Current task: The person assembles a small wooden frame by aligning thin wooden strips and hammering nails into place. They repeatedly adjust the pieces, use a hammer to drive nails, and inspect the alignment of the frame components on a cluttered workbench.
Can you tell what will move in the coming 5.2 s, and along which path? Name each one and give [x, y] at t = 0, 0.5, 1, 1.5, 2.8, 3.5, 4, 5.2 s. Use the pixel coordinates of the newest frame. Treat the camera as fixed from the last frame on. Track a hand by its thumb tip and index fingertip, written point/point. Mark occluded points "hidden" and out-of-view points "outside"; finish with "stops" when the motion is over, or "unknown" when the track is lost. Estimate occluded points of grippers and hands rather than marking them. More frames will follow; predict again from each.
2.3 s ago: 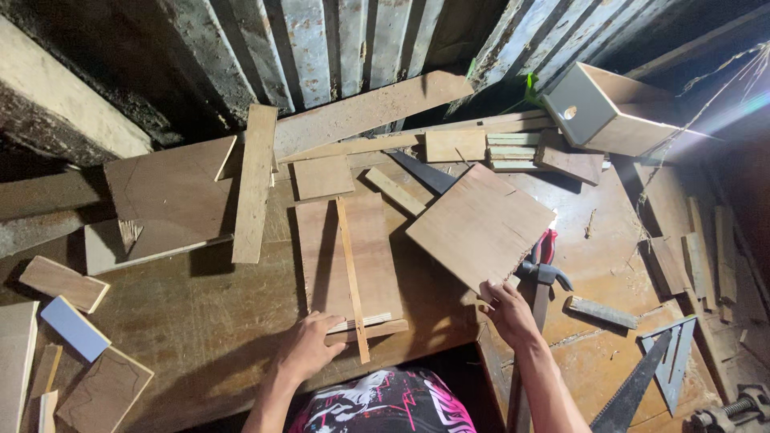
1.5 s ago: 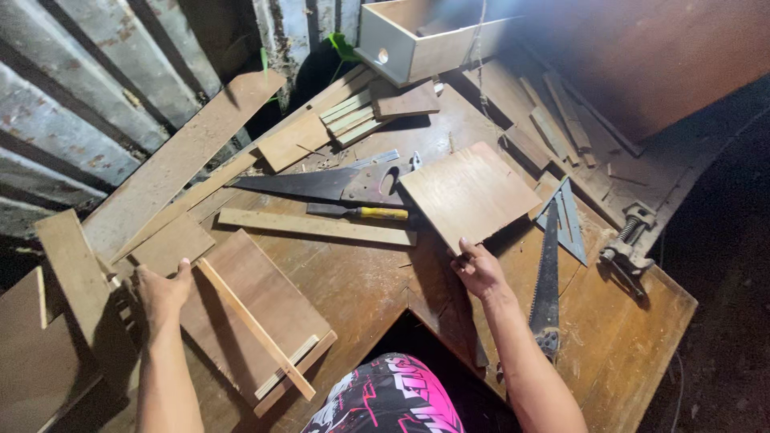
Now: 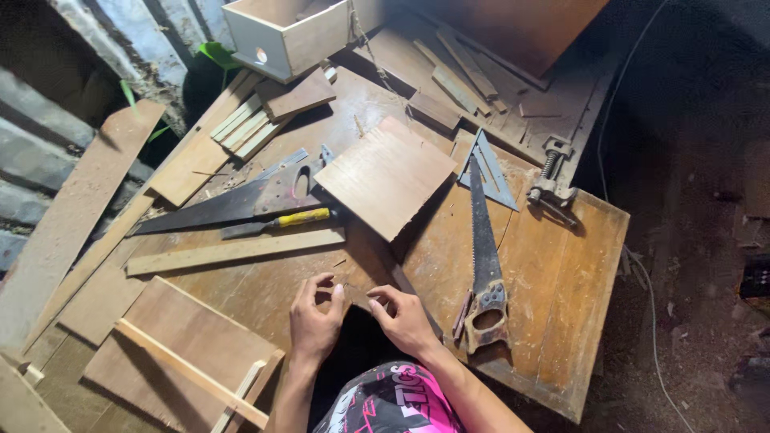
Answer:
thin wooden strip: [451, 77] [451, 77] [448, 72] [354, 126] [270, 368] [276, 368] [277, 371] [257, 304]
yellow-handled chisel: [277, 223] [277, 223] [277, 223] [277, 223] [307, 196] [262, 234] [262, 234] [270, 248]
left hand: [340, 290]/[332, 275] [425, 186]/[413, 172] [436, 156]/[431, 151] [360, 154]/[334, 145] [277, 361]/[266, 350] [281, 356]/[269, 348] [282, 356]/[272, 351] [268, 336]/[263, 328]
right hand: [371, 305]/[371, 296] [456, 155]/[459, 148] [483, 109]/[480, 100] [394, 169]/[388, 162] [291, 188]/[288, 190] [243, 231]/[246, 231] [245, 232]/[252, 236] [240, 270]/[250, 269]

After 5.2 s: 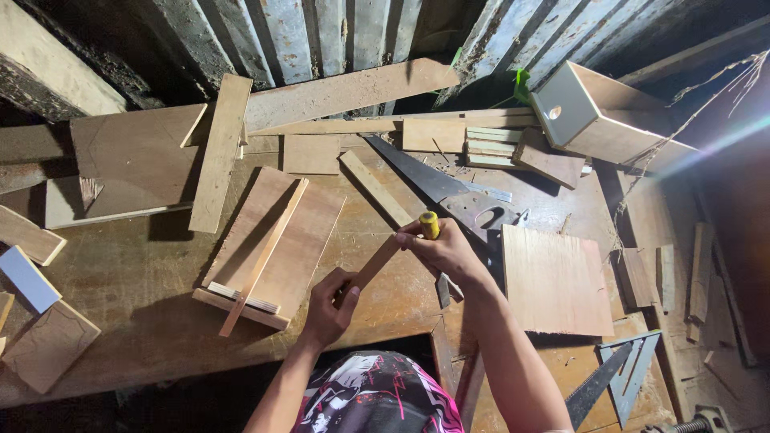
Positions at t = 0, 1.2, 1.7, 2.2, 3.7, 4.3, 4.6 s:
thin wooden strip: [374, 265] [258, 287] [278, 244] [283, 244] [286, 252] [285, 255] [284, 259]
yellow-handled chisel: [436, 253] [351, 255] [367, 254] [363, 264] stops
left hand: [356, 288]/[358, 280] [260, 272]/[268, 272] [289, 220]/[278, 219] [290, 225]/[285, 219] [286, 254]/[285, 244] [282, 256]/[284, 248] [278, 262]/[276, 263]
right hand: [398, 238]/[400, 243] [350, 243]/[355, 232] [357, 244]/[365, 234] [336, 242]/[345, 236] [274, 277]/[282, 283] [281, 263]/[290, 268] [286, 257]/[300, 244]

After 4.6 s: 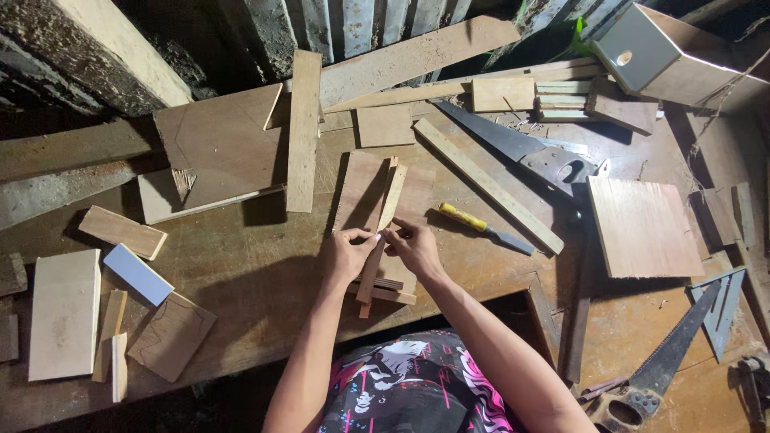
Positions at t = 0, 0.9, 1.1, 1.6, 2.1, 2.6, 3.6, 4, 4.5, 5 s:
left hand: [378, 237]/[374, 238] [376, 241]/[374, 240] [376, 242]/[372, 241] [378, 241]/[375, 239] [377, 244]/[373, 243] [375, 249]/[371, 244] [381, 235]/[381, 219] [382, 238]/[381, 221] [381, 239]/[378, 228] [381, 241]/[377, 234]
right hand: [386, 231]/[392, 219] [387, 234]/[388, 226] [388, 236]/[389, 227] [388, 236]/[389, 229] [388, 240]/[388, 235] [386, 244]/[388, 239] [387, 244]/[387, 240] [387, 245]/[388, 239] [386, 244]/[389, 235] [386, 241]/[391, 227]

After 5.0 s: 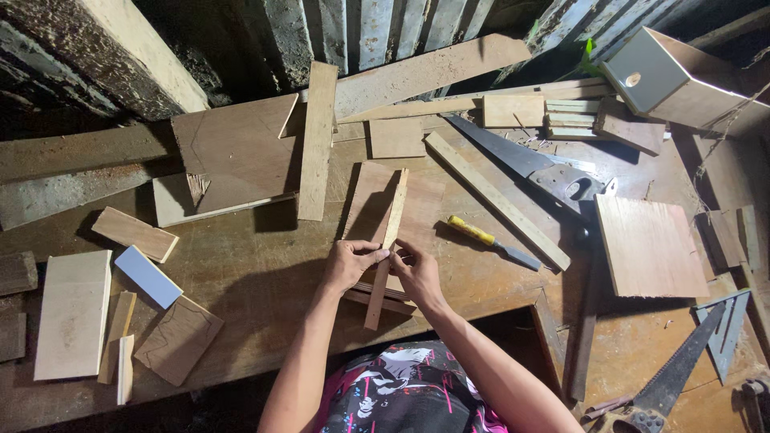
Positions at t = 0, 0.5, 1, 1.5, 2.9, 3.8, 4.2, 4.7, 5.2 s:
thin wooden strip: [386, 253] [392, 246] [392, 246] [392, 246] [392, 246] [392, 246] [392, 246] [397, 237] [364, 235]
claw hammer: [588, 313] [588, 313] [588, 313] [578, 283] [594, 236] [487, 261] [485, 268] [486, 261] [451, 263]
left hand: [386, 253]/[382, 246] [377, 240]/[374, 239] [453, 255]/[447, 254] [510, 206]/[497, 213] [528, 139]/[517, 136] [391, 247]/[388, 245] [458, 260]/[456, 263] [378, 240]/[378, 250] [372, 243]/[362, 259]
right hand: [390, 253]/[396, 239] [401, 251]/[395, 250] [456, 289]/[455, 286] [576, 290]/[597, 280] [600, 221]/[595, 235] [485, 260]/[482, 252] [470, 266]/[463, 268] [463, 254]/[464, 260] [427, 262]/[429, 271]

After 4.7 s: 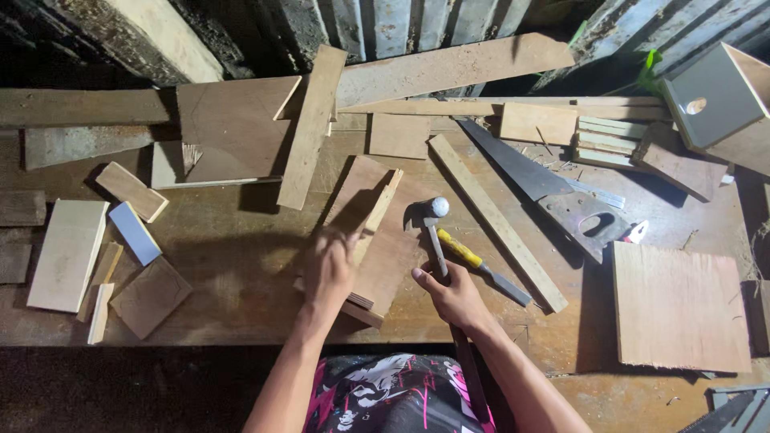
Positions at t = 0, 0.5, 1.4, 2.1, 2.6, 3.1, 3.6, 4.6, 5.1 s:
thin wooden strip: [365, 238] [341, 229] [267, 247] [272, 245] [261, 247] [268, 250] [257, 244] [259, 244] [249, 237]
claw hammer: [448, 283] [359, 283] [218, 305] [229, 311] [215, 300] [210, 277] [218, 271] [221, 270] [215, 265]
left hand: [344, 238]/[347, 247] [347, 239]/[337, 253] [259, 261]/[263, 269] [278, 267]/[285, 262] [273, 229]/[281, 221] [281, 231]/[286, 227] [273, 234]/[277, 230] [263, 261]/[257, 248] [259, 257]/[252, 240]
right hand: [415, 271]/[420, 277] [376, 272]/[382, 280] [267, 299]/[290, 309] [279, 304]/[301, 320] [272, 293]/[294, 300] [278, 283]/[299, 276] [288, 278]/[301, 268] [287, 284]/[298, 285] [284, 276]/[295, 278]

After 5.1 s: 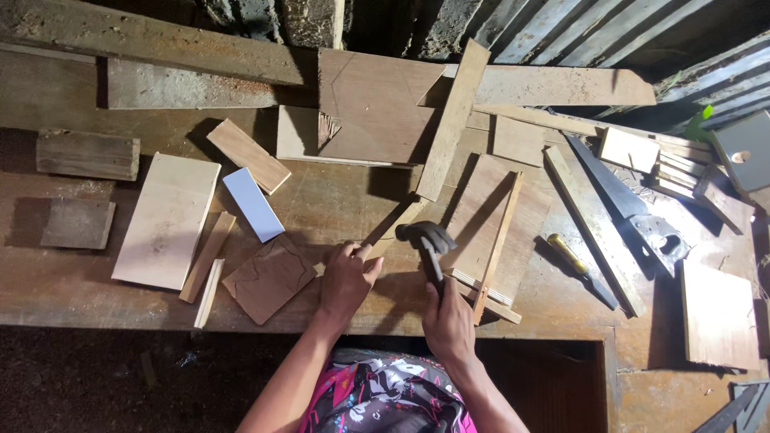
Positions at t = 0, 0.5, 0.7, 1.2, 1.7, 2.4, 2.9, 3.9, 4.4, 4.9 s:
thin wooden strip: [373, 241] [380, 246] [383, 244] [381, 253] [376, 264] stops
left hand: [380, 262]/[369, 244] [382, 242]/[384, 237] [383, 244]/[383, 240] [382, 241]/[383, 232] [388, 241]/[390, 234] [382, 244]/[393, 238] stops

